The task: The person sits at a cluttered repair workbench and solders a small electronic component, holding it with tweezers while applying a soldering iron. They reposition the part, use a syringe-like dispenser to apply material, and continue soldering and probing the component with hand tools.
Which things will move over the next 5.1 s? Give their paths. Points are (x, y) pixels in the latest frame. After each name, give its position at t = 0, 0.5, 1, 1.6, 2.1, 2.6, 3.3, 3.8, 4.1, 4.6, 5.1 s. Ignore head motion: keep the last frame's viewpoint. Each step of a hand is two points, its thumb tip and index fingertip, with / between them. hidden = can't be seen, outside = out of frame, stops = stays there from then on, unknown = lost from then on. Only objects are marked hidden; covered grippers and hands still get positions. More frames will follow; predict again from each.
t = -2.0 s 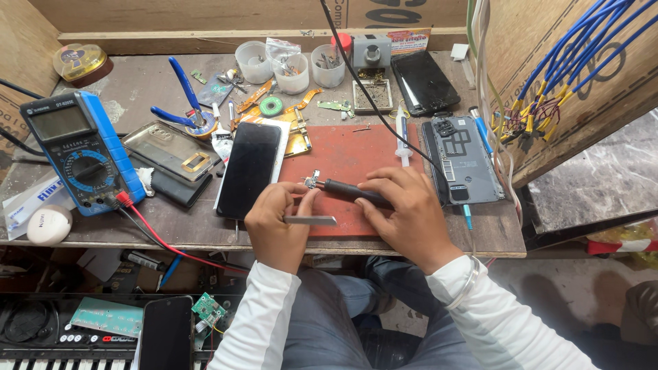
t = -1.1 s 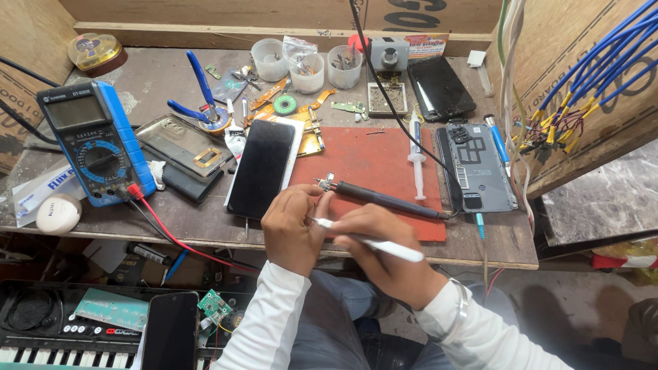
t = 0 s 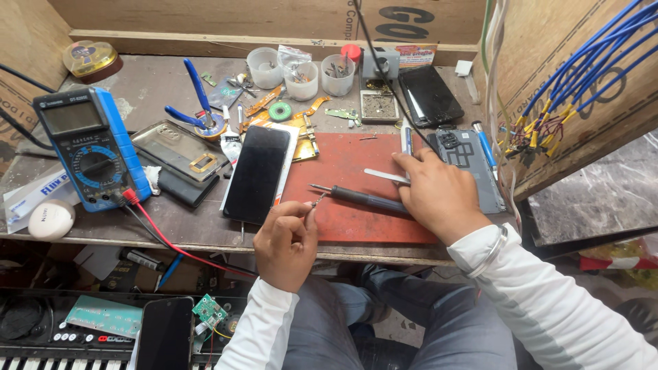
metal tweezers: (393, 178) (394, 194) (400, 261) (396, 268) (388, 284) (382, 283) (382, 283) (383, 283) (381, 281) (384, 280) (395, 269)
flux syringe: (407, 146) (383, 166) (365, 240) (363, 250) (369, 276) (363, 276) (363, 274) (365, 275) (363, 273) (364, 273) (379, 257)
left hand: (315, 212)/(298, 225) (311, 213)/(296, 224) (313, 215)/(308, 221) (314, 221)/(313, 223) (314, 219)/(312, 221) (316, 220)/(313, 223) (317, 220)/(314, 223) (318, 218)/(315, 222) (318, 219)/(315, 226) stops
right hand: (406, 187)/(399, 159) (408, 209)/(394, 190) (389, 267)/(379, 265) (387, 273)/(375, 273) (403, 365)/(365, 278) (391, 354)/(358, 277) (393, 350)/(360, 276) (395, 352)/(360, 277) (393, 350)/(358, 275) (392, 351)/(360, 275) (397, 334)/(371, 254)

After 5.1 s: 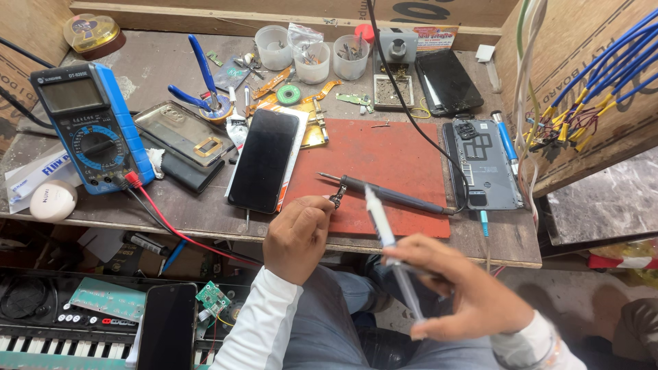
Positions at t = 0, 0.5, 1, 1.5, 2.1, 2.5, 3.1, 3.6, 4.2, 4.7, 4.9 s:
small circuit board: (337, 195) (337, 199) (336, 200) (332, 197) (324, 181) (328, 174) (330, 171) (328, 170) (316, 167) stops
metal tweezers: (409, 267) (402, 179) (361, 154) (404, 159) (435, 220) (427, 214) (421, 212) (419, 214) stops
flux syringe: (392, 253) (400, 160) (361, 127) (374, 137) stops
left hand: (329, 209)/(321, 217) (325, 212)/(318, 221) (324, 215)/(319, 223) (318, 212)/(317, 213) (311, 193)/(306, 195) (320, 184)/(312, 184) (320, 184)/(315, 185) (318, 188)/(319, 183) (306, 180)/(302, 180) stops
right hand: (409, 335)/(383, 250) (424, 221)/(391, 159) (380, 161)/(369, 141) (404, 181)/(376, 143) (406, 243)/(401, 221) (399, 236)/(395, 215) (396, 231)/(391, 215) (395, 233)/(389, 219) stops

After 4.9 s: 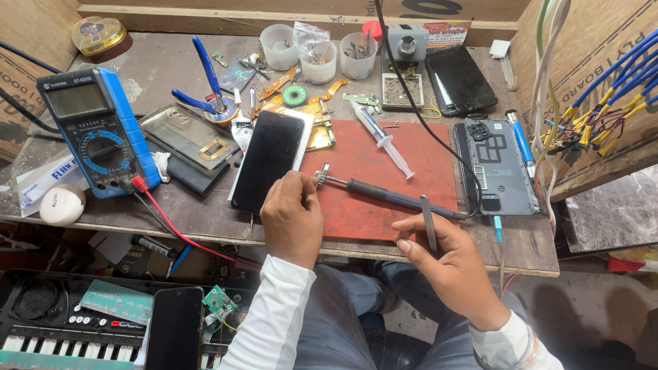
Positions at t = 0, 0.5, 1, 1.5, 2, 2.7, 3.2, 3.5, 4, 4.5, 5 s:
metal tweezers: (430, 226) (426, 234) (395, 208) (367, 205) (364, 204) (368, 211) (368, 211) (368, 209) stops
right hand: (403, 246)/(398, 229) (434, 218)/(396, 227) (379, 211)/(377, 193) (353, 203)/(357, 195) (353, 203)/(354, 193) (356, 209)/(361, 201) (357, 208)/(361, 201) (357, 207)/(359, 201) (352, 204)/(355, 189) stops

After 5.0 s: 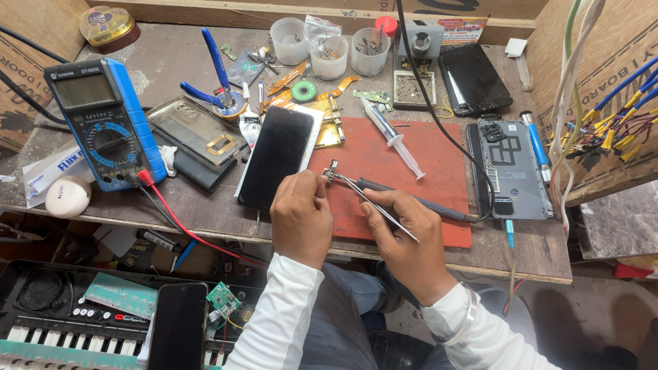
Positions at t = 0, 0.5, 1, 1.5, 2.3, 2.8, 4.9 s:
metal tweezers: (377, 208) (377, 208) (377, 208) (378, 207) (385, 220) (382, 225) (383, 225)
right hand: (366, 205)/(369, 192) (366, 206)/(369, 193) (365, 206)/(370, 192) (367, 206)/(369, 193) (371, 216)/(372, 207) (370, 221)/(370, 212) (370, 221)/(368, 212)

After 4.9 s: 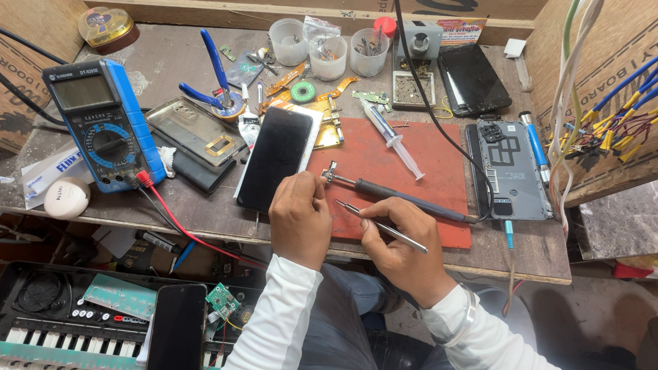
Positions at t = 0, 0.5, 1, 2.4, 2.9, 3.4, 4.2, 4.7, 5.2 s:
metal tweezers: (381, 226) (382, 226) (382, 226) (382, 226) (383, 226) (382, 226) (384, 226) (385, 224) (376, 209)
right hand: (368, 222)/(367, 213) (369, 222)/(367, 213) (369, 222)/(367, 214) (369, 221)/(367, 214) (370, 222)/(368, 213) (369, 222)/(367, 214) (370, 222)/(368, 213) (370, 217)/(369, 208) (368, 210)/(365, 192)

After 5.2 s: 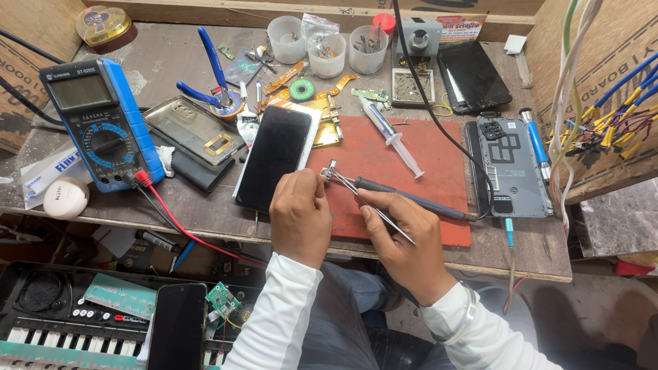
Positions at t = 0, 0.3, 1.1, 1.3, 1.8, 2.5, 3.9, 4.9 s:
right hand: (367, 208)/(363, 190) (365, 207)/(361, 190) (364, 207)/(360, 191) (364, 207)/(360, 192) (364, 207)/(360, 192) (363, 208)/(360, 192) (364, 206)/(361, 192) (371, 212)/(371, 203)

